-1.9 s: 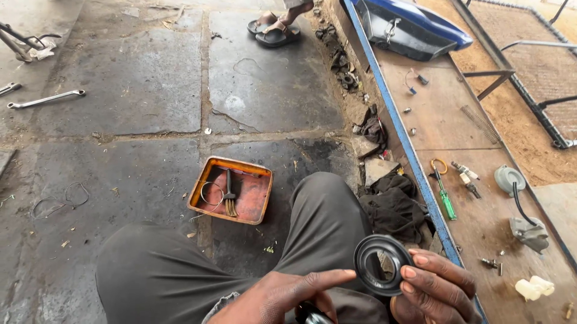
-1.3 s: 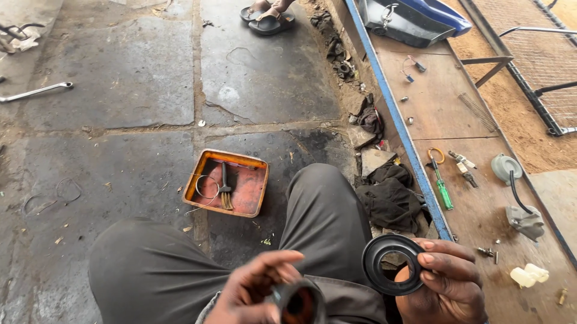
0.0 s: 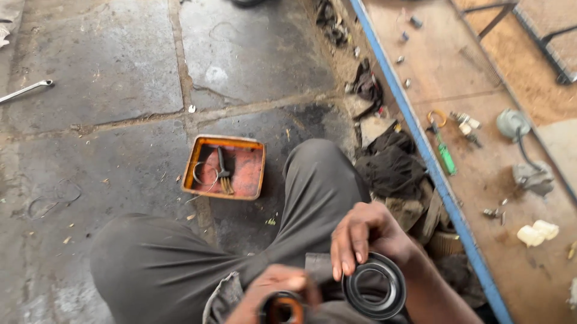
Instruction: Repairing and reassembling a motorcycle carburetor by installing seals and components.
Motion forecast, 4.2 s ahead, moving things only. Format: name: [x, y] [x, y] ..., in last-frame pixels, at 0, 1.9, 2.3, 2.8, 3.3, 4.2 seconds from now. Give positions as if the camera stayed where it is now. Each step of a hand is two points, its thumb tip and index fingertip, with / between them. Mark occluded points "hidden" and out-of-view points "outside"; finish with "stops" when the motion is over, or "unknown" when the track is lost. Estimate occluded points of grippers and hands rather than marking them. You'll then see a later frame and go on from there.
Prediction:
smooth black rubber diaphragm ring: [373, 285] [381, 307] [355, 217] [342, 205] stops
crumpled black rubber diaphragm ring: [282, 309] hidden [301, 264] [286, 220] [305, 230] [320, 231]
carburetor slide piston with orange collar and needle: [284, 313] hidden [299, 265] [288, 245] [296, 253] [327, 257]
left hand: [299, 283]/[308, 304] outside [273, 253]/[303, 254] [283, 242]/[289, 232] [310, 263]/[291, 251] [316, 265]/[327, 268]
right hand: [363, 265]/[371, 259] [353, 301]/[361, 300] [347, 212]/[342, 205] [352, 202]/[364, 190] [314, 248]/[313, 236] [334, 237]/[329, 234]

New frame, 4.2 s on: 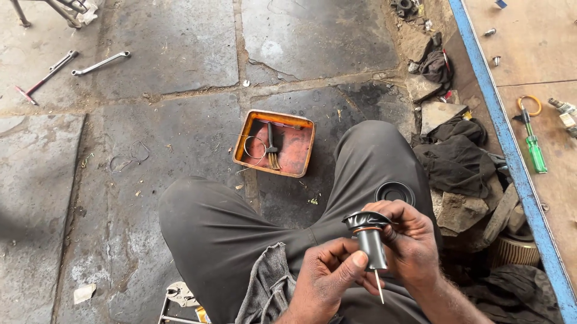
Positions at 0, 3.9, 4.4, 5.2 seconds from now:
crumpled black rubber diaphragm ring: [367, 221] [323, 244] [321, 230] [320, 225]
carburetor slide piston with orange collar and needle: [371, 248] [329, 256] [336, 244] [332, 242]
left hand: [360, 254]/[371, 259] [321, 248]/[309, 248] [325, 237]/[323, 238] [321, 229]/[318, 227]
right hand: [381, 229]/[376, 226] [338, 256]/[344, 256] [328, 252]/[344, 250] [327, 255]/[344, 247]

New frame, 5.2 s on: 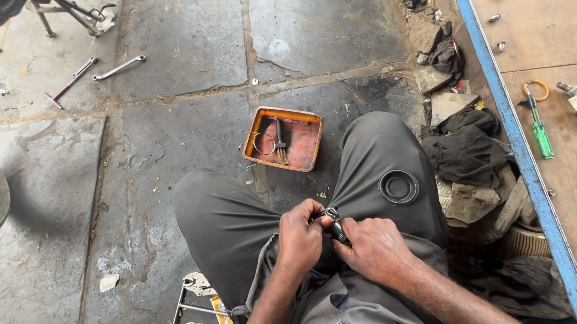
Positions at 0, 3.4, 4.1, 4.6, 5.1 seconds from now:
smooth black rubber diaphragm ring: [398, 187] [398, 187] [398, 187] [401, 206] [356, 182]
crumpled black rubber diaphragm ring: [326, 214] [345, 233] [474, 178] [463, 222] [474, 163]
carburetor slide piston with orange collar and needle: [339, 231] hidden [362, 261] stops
left hand: [327, 218]/[324, 216] [327, 234]/[330, 224] [364, 215]/[358, 205] [396, 205]/[385, 183] [354, 172]/[353, 167]
right hand: [334, 244]/[351, 235] [362, 226]/[355, 210] [491, 173]/[496, 168] [475, 218]/[473, 206] [490, 155]/[492, 152]

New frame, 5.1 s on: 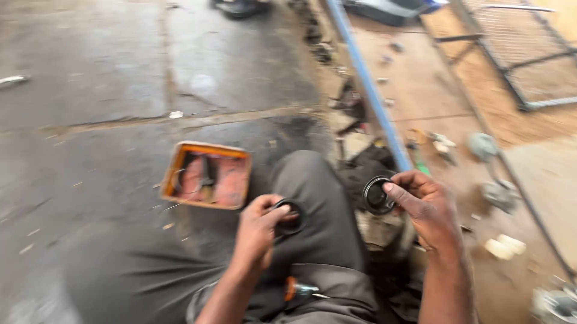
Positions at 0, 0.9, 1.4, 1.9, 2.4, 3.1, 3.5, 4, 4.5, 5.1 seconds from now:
smooth black rubber diaphragm ring: [287, 217] [179, 222] [124, 256] [160, 259] [141, 274] [122, 309] [105, 307] outside outside outside
crumpled black rubber diaphragm ring: [380, 194] [205, 238] [153, 302] outside outside outside outside outside outside outside
left hand: [284, 207]/[283, 203] [106, 259]/[172, 202] outside/[122, 247] outside outside outside/[64, 294] outside/[83, 281] outside/[51, 320] outside outside
right hand: [390, 187]/[391, 184] [221, 215]/[206, 218] [155, 226]/[152, 203] [152, 246]/[154, 242] [155, 267]/[160, 245] [123, 290]/[121, 288] [93, 301]/[93, 279] outside/[174, 309] [285, 207]/[264, 223] outside

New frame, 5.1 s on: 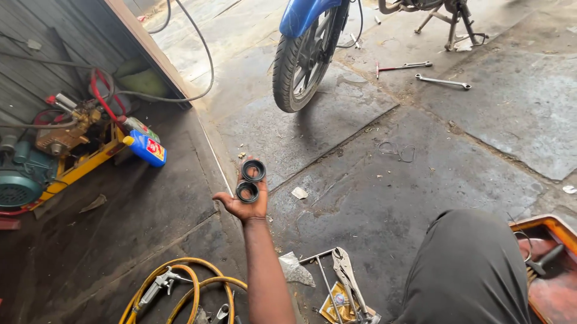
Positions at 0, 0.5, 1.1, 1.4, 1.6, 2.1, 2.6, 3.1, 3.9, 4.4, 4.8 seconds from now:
smooth black rubber diaphragm ring: [253, 171] [220, 154] [387, 149] [410, 150] [413, 155] [557, 268] outside hidden outside outside outside
crumpled black rubber diaphragm ring: [247, 192] [213, 174] [367, 166] [390, 167] [392, 171] [492, 273] outside hidden outside stops
left hand: [206, 202]/[242, 162] [223, 170]/[247, 153] [340, 154]/[380, 134] [356, 153]/[403, 134] [360, 155]/[408, 140] [474, 218]/[551, 240] outside outside outside outside outside
right hand: [212, 201]/[246, 161] outside outside outside outside [552, 313]/outside outside unknown

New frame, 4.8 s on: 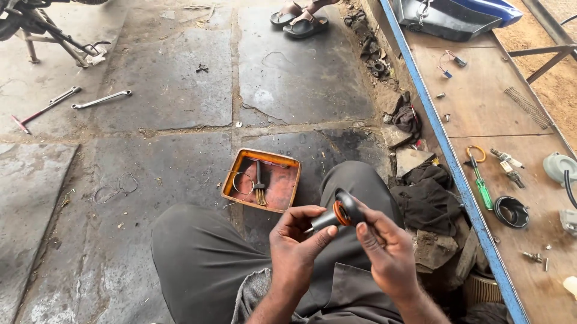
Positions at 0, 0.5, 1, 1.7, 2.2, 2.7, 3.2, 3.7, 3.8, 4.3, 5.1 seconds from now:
smooth black rubber diaphragm ring: [350, 208] [343, 215] [362, 206] [358, 207] [347, 216] [337, 218] [335, 223] [347, 220] [343, 222] [355, 239] [354, 311]
carburetor slide piston with orange collar and needle: [329, 219] [331, 228] [333, 221] [336, 233] [337, 230] [336, 229] [335, 231] [345, 228] [344, 229] [352, 270] outside
left hand: [333, 231]/[320, 213] [341, 238]/[332, 216] [328, 234]/[325, 212] [321, 228]/[332, 215] [331, 235]/[329, 216] [337, 234]/[328, 217] [331, 231]/[328, 220] [339, 228]/[334, 212] [339, 228]/[332, 208] [358, 247]/[346, 212] outside/[345, 317]
right hand: [362, 225]/[351, 209] [348, 243]/[349, 224] [383, 217]/[377, 212] [383, 219]/[377, 208] [368, 231]/[363, 224] [345, 241]/[338, 217] [335, 238]/[329, 216] [346, 235]/[338, 214] [347, 234]/[340, 217] [358, 247]/[351, 233] [367, 319]/[357, 315]

